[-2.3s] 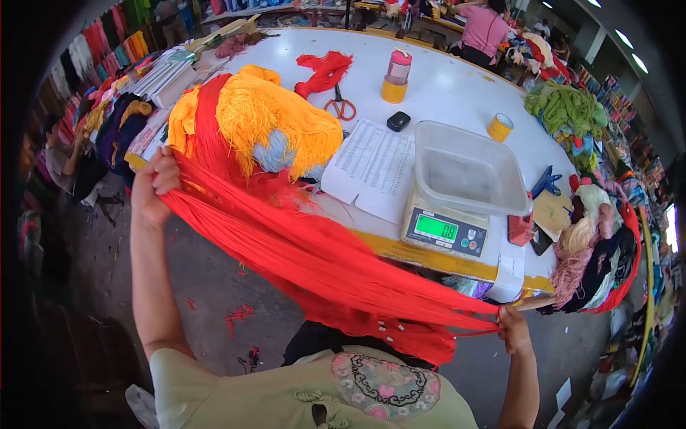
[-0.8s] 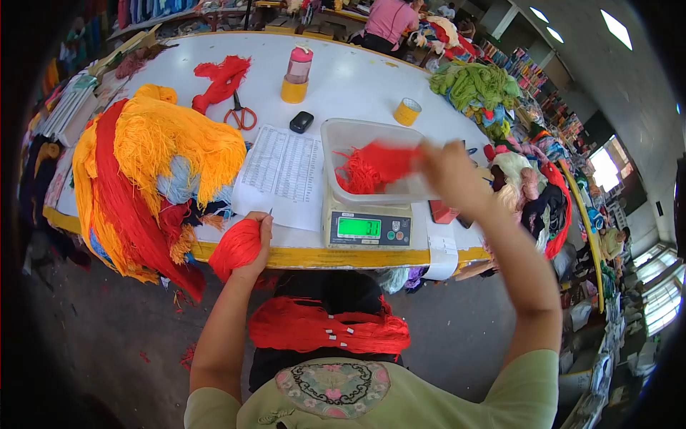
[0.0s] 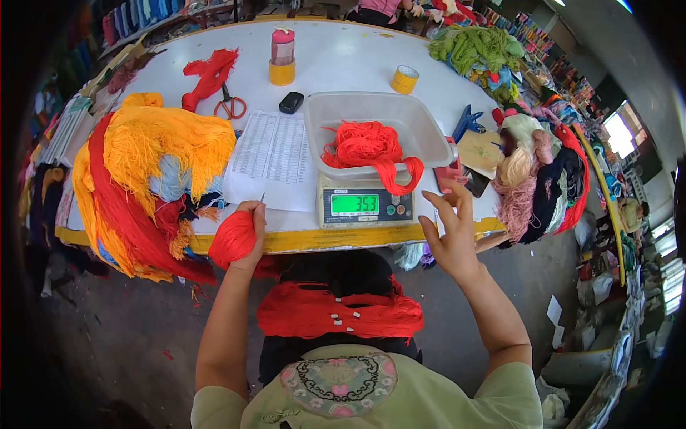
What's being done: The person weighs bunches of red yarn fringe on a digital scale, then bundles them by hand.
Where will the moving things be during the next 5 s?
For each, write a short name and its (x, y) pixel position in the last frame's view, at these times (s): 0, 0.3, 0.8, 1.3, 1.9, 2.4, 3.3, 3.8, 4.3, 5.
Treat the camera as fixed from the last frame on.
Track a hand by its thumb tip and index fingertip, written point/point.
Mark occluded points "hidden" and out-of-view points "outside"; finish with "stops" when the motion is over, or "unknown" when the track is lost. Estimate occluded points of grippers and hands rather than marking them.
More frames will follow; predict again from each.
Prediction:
large red yarn hank: (233, 239) (234, 236) (308, 276) (334, 270) (333, 261) (407, 292) (361, 304) (368, 294) (361, 286) (352, 297)
red yarn fringe bunch: (370, 148) (378, 147) (383, 181) (387, 181) (388, 182) (410, 200) (409, 203) (410, 206) (407, 201) (403, 198)
left hand: (260, 208)/(260, 209) (260, 208)/(260, 209) (338, 260)/(352, 241) (364, 254)/(382, 239) (352, 255)/(359, 253) (430, 298)/(430, 245) (397, 307)/(403, 274) (404, 295)/(407, 269) (398, 289)/(400, 263) (391, 292)/(393, 241)
right hand: (423, 216)/(425, 190) (402, 198)/(405, 189) (351, 276)/(355, 268) (379, 266)/(379, 266) (384, 279)/(374, 282) (377, 308)/(383, 301) (476, 223)/(476, 213) (469, 236)/(474, 229) (475, 242)/(479, 240) (398, 292)/(396, 270)

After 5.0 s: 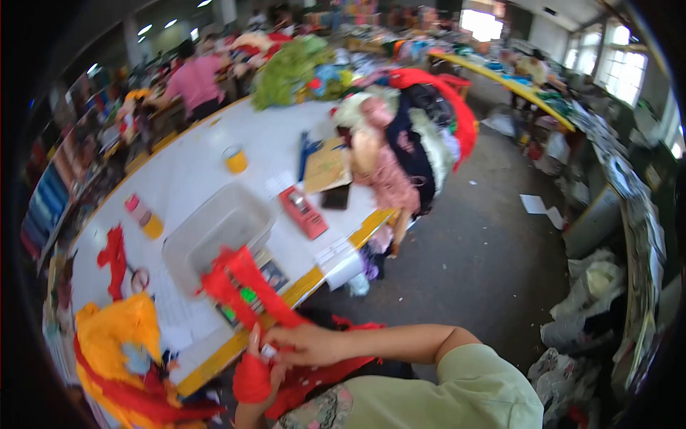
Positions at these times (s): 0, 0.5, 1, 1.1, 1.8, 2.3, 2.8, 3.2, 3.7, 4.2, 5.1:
large red yarn hank: (252, 378) (241, 382) (228, 375) (233, 379) (170, 396) outside outside outside (169, 386) (185, 370) (199, 404)
red yarn fringe bunch: (241, 287) (226, 303) (217, 312) (217, 311) (226, 315) (373, 336) hidden hidden hidden hidden hidden
small white label: (268, 351) (264, 354) (260, 357) (259, 353) (228, 378) hidden hidden hidden hidden hidden hidden
left hand: (282, 357)/(253, 323) (267, 360)/(264, 355) (254, 361)/(262, 363) (254, 360)/(256, 355) (177, 392)/(205, 392) outside unknown
right hand: (282, 356)/(271, 342) (264, 356)/(257, 343) (269, 355)/(265, 348) (268, 350)/(262, 339) (307, 312)/(297, 308) (419, 298)/(412, 292) (304, 357)/(290, 358) (299, 344)/(287, 345) (198, 390)/(188, 376) (201, 351)/(202, 348) (383, 265)/(390, 273)

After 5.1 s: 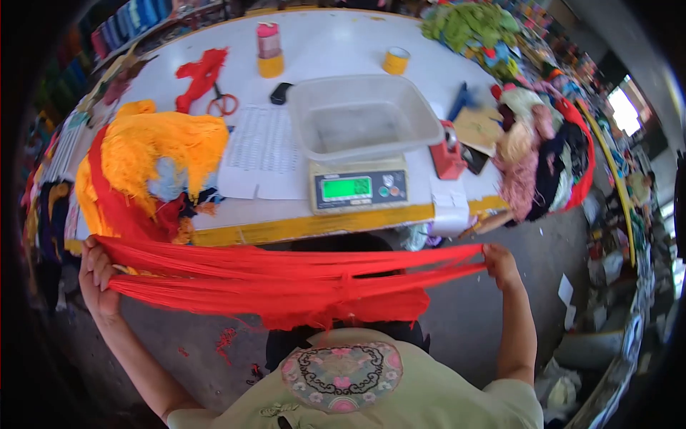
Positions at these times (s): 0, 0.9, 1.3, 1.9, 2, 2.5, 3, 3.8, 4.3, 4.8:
large red yarn hank: (236, 279) (216, 230) (222, 221) (216, 239) (231, 250) (275, 261) (295, 262) (304, 267) (297, 292) (249, 282)
red yarn fringe bunch: hidden (537, 218) (403, 55) (355, 128) stops
left hand: (82, 245)/(88, 244) (248, 195)/(253, 197) (246, 196)/(250, 200) (237, 205)/(250, 207) (247, 223)/(270, 218) (293, 256)/(307, 239) (315, 260)/(323, 245) (328, 271)/(335, 264) (260, 290)/(277, 281) (254, 281)/(268, 257)

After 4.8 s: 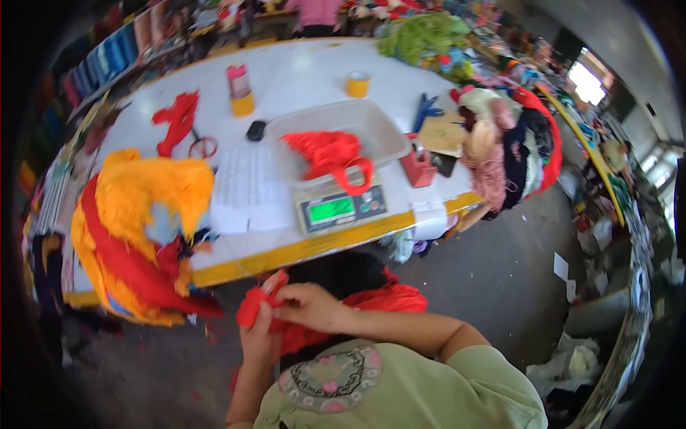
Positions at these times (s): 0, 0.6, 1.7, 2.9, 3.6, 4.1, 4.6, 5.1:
large red yarn hank: (257, 306) (235, 301) (238, 329) (232, 343) (305, 287) (302, 285) (308, 282) (199, 307)
red yarn fringe bunch: (330, 153) (330, 153) (330, 153) (330, 153) (315, 216) (305, 220) (306, 214) (378, 213)
left hand: (263, 303)/(272, 280) (244, 291)/(256, 276) (238, 344)/(242, 352) (207, 352)/(232, 320) (346, 282)/(358, 278) (339, 270)/(346, 265) (340, 267)/(343, 267) (123, 276)/(125, 267)
right hand: (276, 312)/(276, 306) (276, 284)/(274, 288) (267, 295)/(273, 302) (361, 201)/(359, 176) (379, 261)/(367, 263) (358, 273)/(349, 270) (369, 255)/(358, 253) (495, 209)/(494, 214)

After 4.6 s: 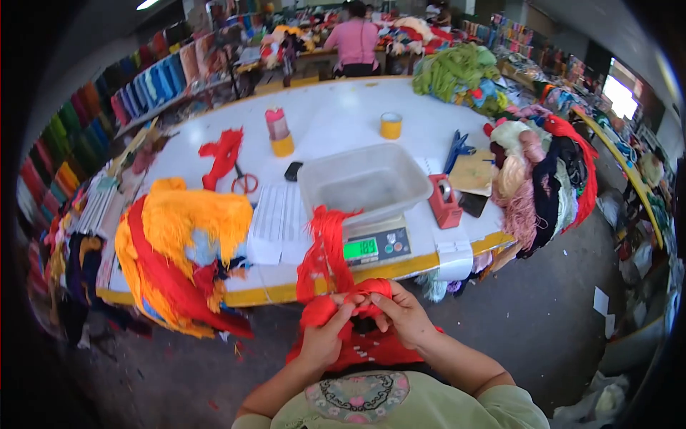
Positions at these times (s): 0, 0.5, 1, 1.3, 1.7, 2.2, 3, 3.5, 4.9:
large red yarn hank: (318, 312) (225, 321) (194, 332) (284, 337) (340, 325) (333, 331) (333, 319) (320, 332) (214, 330)
red yarn fringe bunch: (330, 252) (405, 253) (505, 335) (414, 309) (395, 323) (378, 325) (370, 308) (369, 311) (387, 339)
small white label: hidden hidden hidden hidden hidden hidden (403, 291) (363, 294) (286, 354)
left hand: (348, 302)/(352, 302) (160, 284)/(163, 277) (134, 321)/(138, 298) (365, 337)/(381, 311) (389, 336)/(390, 299) (377, 340)/(379, 311) (377, 319)/(370, 277) (364, 314)/(366, 291) (217, 327)/(233, 327)
right hand: (376, 294)/(367, 291) (518, 249)/(517, 255) (511, 291)/(513, 295) (392, 330)/(398, 326) (404, 328)/(406, 327) (423, 286)/(421, 279) (404, 290)/(405, 284) (365, 306)/(366, 288) (449, 318)/(451, 314)

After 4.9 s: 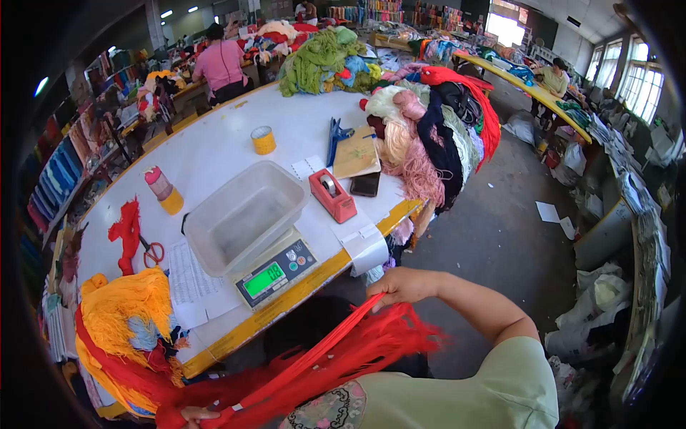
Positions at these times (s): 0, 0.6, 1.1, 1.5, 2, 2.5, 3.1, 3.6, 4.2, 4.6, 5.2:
large red yarn hank: (177, 408) outside (176, 401) (190, 378) (196, 395) (303, 403) (266, 423) outside (211, 379) (259, 362) (286, 357)
red yarn fringe bunch: (327, 354) (399, 323) hidden hidden hidden hidden hidden hidden hidden hidden hidden
red yarn fringe bunch: hidden hidden hidden hidden (210, 373) (213, 253) (175, 217) (212, 246) (215, 247) (225, 289) (240, 277)
left hand: (176, 404)/(190, 399) (189, 426)/(195, 421) outside/(176, 352) (204, 387)/(197, 351) (207, 395)/(217, 396) outside/(299, 428) (246, 425)/(250, 427) unknown
right hand: (374, 313)/(376, 307) (436, 288)/(431, 281) (221, 394)/(204, 379) (214, 369)/(212, 364) (204, 377)/(201, 373) unknown

